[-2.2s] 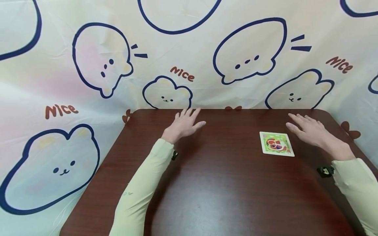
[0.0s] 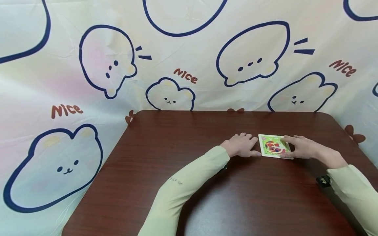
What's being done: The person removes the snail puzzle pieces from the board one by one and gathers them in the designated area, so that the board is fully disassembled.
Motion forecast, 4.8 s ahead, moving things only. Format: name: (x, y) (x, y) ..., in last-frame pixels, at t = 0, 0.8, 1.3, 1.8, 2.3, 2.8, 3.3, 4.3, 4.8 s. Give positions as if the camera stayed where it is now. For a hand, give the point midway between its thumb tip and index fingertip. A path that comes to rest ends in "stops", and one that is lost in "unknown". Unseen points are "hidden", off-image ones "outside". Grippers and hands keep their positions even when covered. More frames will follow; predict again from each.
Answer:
white snail puzzle board: (275, 146) (269, 147) (261, 147) (254, 146) (246, 146) (244, 145) (236, 145) (234, 146) (233, 146)
left hand: (255, 148) (255, 147) (247, 148) (240, 147) (233, 147) (229, 147) (223, 147) (220, 147) (219, 146)
right hand: (276, 147) (269, 147) (261, 147) (253, 147) (247, 141) (240, 136) (234, 135) (222, 137) (219, 137)

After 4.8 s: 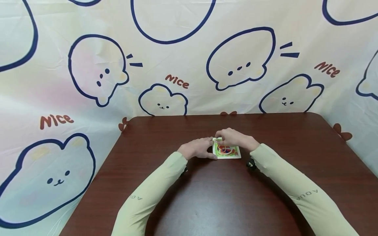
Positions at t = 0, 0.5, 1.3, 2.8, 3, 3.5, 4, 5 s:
green corner puzzle piece: (219, 142) (219, 142) (219, 141) (219, 140) (220, 139) (220, 138) (220, 136) (240, 138)
right hand: (212, 141) (213, 143) (214, 143) (214, 141) (215, 141) (214, 141) (213, 136) (234, 136)

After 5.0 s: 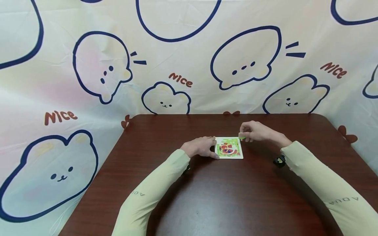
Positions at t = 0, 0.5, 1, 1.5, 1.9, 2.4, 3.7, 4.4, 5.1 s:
green corner puzzle piece: (243, 138) (250, 139) (256, 141) (257, 141) stops
right hand: (237, 136) (243, 136) (249, 138) (251, 139) (253, 140) (252, 141) (229, 138) (223, 143) (223, 143)

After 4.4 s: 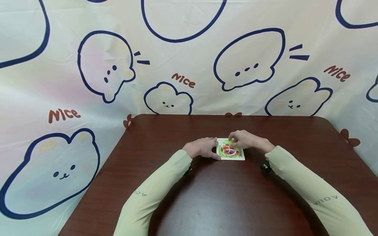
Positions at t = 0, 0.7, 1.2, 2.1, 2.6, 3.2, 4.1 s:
green edge puzzle piece: (229, 143) (230, 142) (230, 143) (230, 142) (230, 142) (230, 142) (241, 136)
right hand: (225, 144) (225, 145) (226, 144) (226, 143) (226, 143) (226, 143) (240, 138)

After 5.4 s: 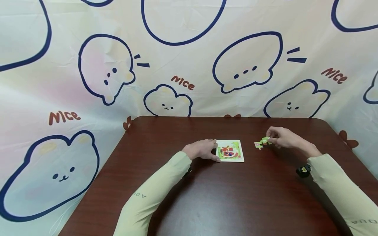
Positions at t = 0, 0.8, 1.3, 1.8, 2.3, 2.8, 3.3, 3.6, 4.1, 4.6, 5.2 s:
right hand: (265, 139) (268, 142) (268, 144) (268, 143) (261, 138) (250, 138) (240, 138) (235, 143) (232, 145) stops

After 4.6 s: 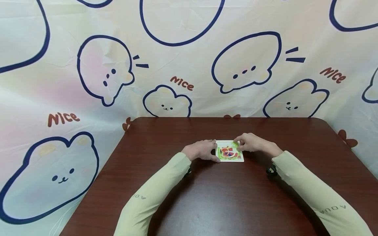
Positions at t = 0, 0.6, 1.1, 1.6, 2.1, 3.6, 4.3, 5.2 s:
green corner puzzle piece: (236, 144) (235, 144) (235, 144) (236, 144) (237, 143) (237, 142) (239, 141) (264, 138)
right hand: (231, 146) (230, 146) (230, 146) (230, 147) (230, 146) (231, 144) (233, 142) (259, 138)

